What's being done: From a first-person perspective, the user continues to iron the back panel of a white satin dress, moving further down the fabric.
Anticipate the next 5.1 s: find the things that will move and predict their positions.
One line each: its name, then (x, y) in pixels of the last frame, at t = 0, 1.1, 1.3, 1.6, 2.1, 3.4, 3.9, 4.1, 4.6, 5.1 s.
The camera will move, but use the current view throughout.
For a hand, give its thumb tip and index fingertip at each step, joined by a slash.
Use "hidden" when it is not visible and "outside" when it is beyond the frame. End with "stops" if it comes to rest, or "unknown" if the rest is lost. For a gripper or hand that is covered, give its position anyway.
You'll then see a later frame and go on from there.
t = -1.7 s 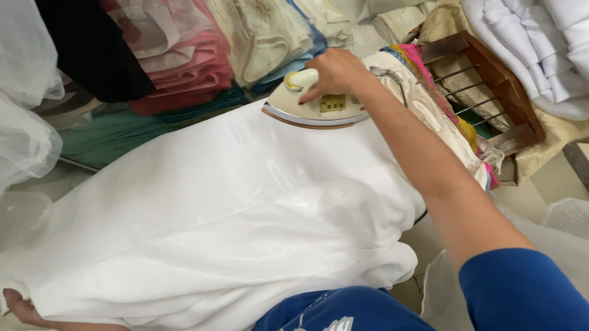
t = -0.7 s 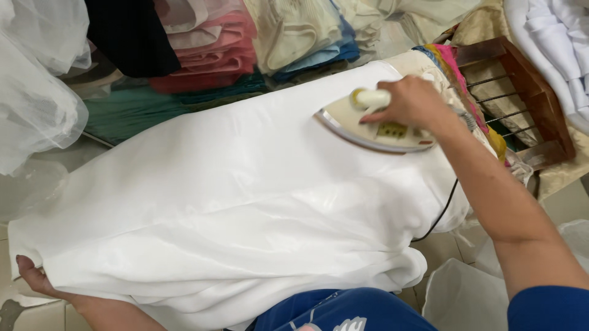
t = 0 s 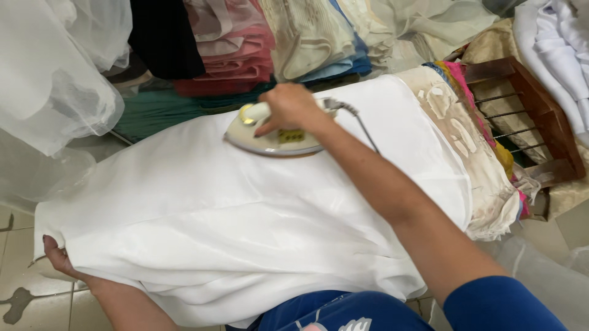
cream electric iron: (281, 131) (410, 124) (403, 146) (379, 160) (352, 150) (285, 167) (251, 167) (245, 175) (220, 178) (283, 161)
left hand: (50, 240)/(66, 216) (54, 238)/(60, 211) (50, 231)/(61, 208) (48, 231)/(62, 201) (54, 236)/(65, 214) (49, 235)/(66, 216) (44, 240)/(57, 219) (46, 241)/(59, 217) (46, 239)/(60, 215) (46, 239)/(61, 225)
right hand: (255, 143)/(266, 113) (391, 114)/(426, 107) (384, 150)/(407, 131) (368, 176)/(382, 148) (341, 165)/(352, 136) (275, 189)/(284, 157) (232, 185)/(248, 156) (235, 195)/(245, 163) (202, 201)/(214, 168) (264, 178)/(278, 149)

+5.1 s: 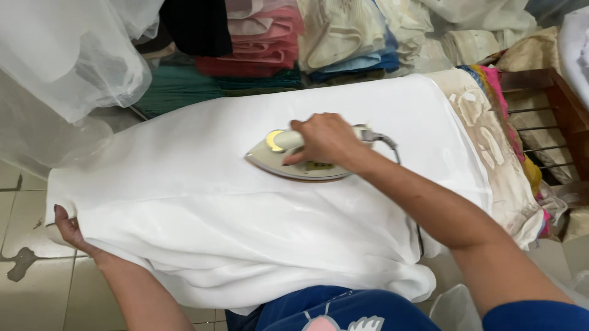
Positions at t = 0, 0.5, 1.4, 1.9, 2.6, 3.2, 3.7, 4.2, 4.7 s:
cream electric iron: (306, 154) (414, 131) (377, 136) (357, 159) (322, 139) (322, 159) (278, 169) (162, 191) (194, 170)
white satin dress: (267, 193) (263, 192) (265, 192) (266, 194) (266, 192) (262, 195) (259, 198) (256, 202) (271, 201)
left hand: (62, 209)/(77, 196) (64, 210)/(80, 188) (66, 209)/(82, 189) (66, 210)/(83, 188) (66, 209)/(81, 193) (62, 213)/(79, 195) (57, 211)/(73, 194) (48, 209)/(58, 200) (52, 216)/(66, 197)
right hand: (285, 170)/(301, 142) (393, 133)/(418, 108) (349, 149)/(366, 118) (338, 177)/(355, 149) (306, 157)/(320, 125) (323, 182)/(331, 151) (327, 181)/(338, 150) (232, 192)/(236, 155) (198, 170)/(212, 138)

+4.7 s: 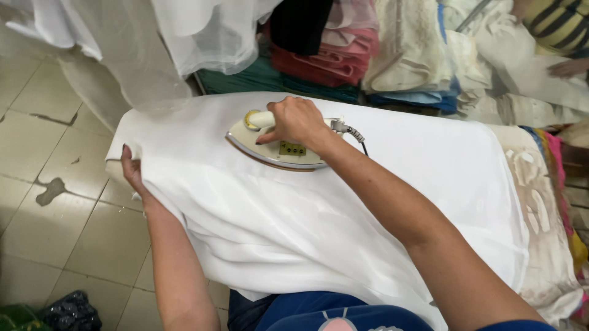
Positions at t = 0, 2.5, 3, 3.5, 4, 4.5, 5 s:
cream electric iron: (283, 140) outside stops
white satin dress: (308, 198) hidden (345, 180) (343, 176) (331, 192) (329, 199) (334, 196)
right hand: (258, 148)/(277, 124) (514, 216)/(544, 220) (491, 247)/(487, 243) outside (503, 181)/(511, 190) (517, 208)/(530, 221) (553, 232)/(555, 245)

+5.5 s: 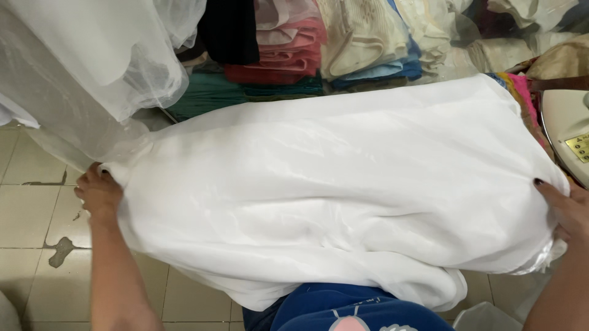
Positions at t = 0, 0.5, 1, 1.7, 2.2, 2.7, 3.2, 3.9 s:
white satin dress: (322, 184) (312, 184) (309, 184) (297, 182) (305, 185) stops
left hand: (105, 175)/(96, 168) (285, 275)/(290, 245) (255, 284)/(274, 273) (287, 282)/(294, 267) (283, 255)/(288, 244) (330, 246)/(334, 224) (313, 262)/(323, 242) (290, 211)/(283, 187)
right hand: (539, 186)/(547, 188) (523, 182)/(532, 191) (522, 215)/(533, 212) (485, 163)/(502, 151) (449, 164)/(467, 142) (450, 141)/(471, 120) (422, 156)/(438, 129) (497, 156)/(497, 149)

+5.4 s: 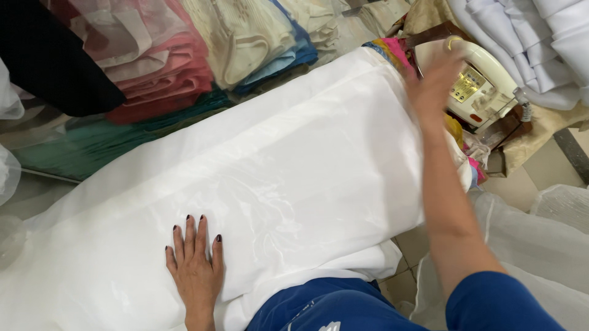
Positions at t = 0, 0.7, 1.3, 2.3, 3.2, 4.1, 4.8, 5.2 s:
cream electric iron: (469, 83) (481, 75) (326, 149) (369, 178) (400, 124) (405, 128) (392, 109) (410, 146)
right hand: (400, 68)/(428, 42) (484, 44)/(521, 49) (316, 137)/(344, 130) (368, 165)/(396, 164) (394, 98)/(424, 97) (403, 100)/(431, 108) (387, 82)/(416, 88) (414, 117)/(440, 131)

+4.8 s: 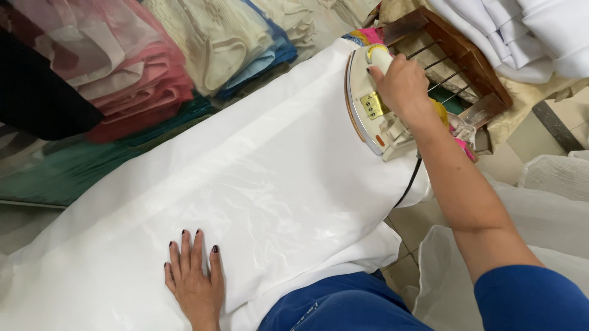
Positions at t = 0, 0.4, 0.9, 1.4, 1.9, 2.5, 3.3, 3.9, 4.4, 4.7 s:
cream electric iron: (379, 101) (401, 136) (375, 98) (380, 155) (338, 123) (304, 184) (227, 206) (291, 168) (226, 173) (180, 192)
left hand: (214, 256)/(199, 237) (213, 257)/(200, 238) (213, 257)/(200, 239) (214, 257)/(201, 239) (214, 259)/(201, 239) (207, 267)/(187, 250) (164, 306)/(140, 294) (150, 303)/(126, 294) stops
right hand: (372, 74)/(400, 78) (402, 107)/(428, 118) (365, 71)/(394, 76) (375, 132)/(404, 140) (324, 113)/(348, 110) (290, 186)/(311, 168) (218, 228)/(221, 197) (275, 172)/(293, 150) (207, 183)/(225, 157) (156, 210)/(165, 178)

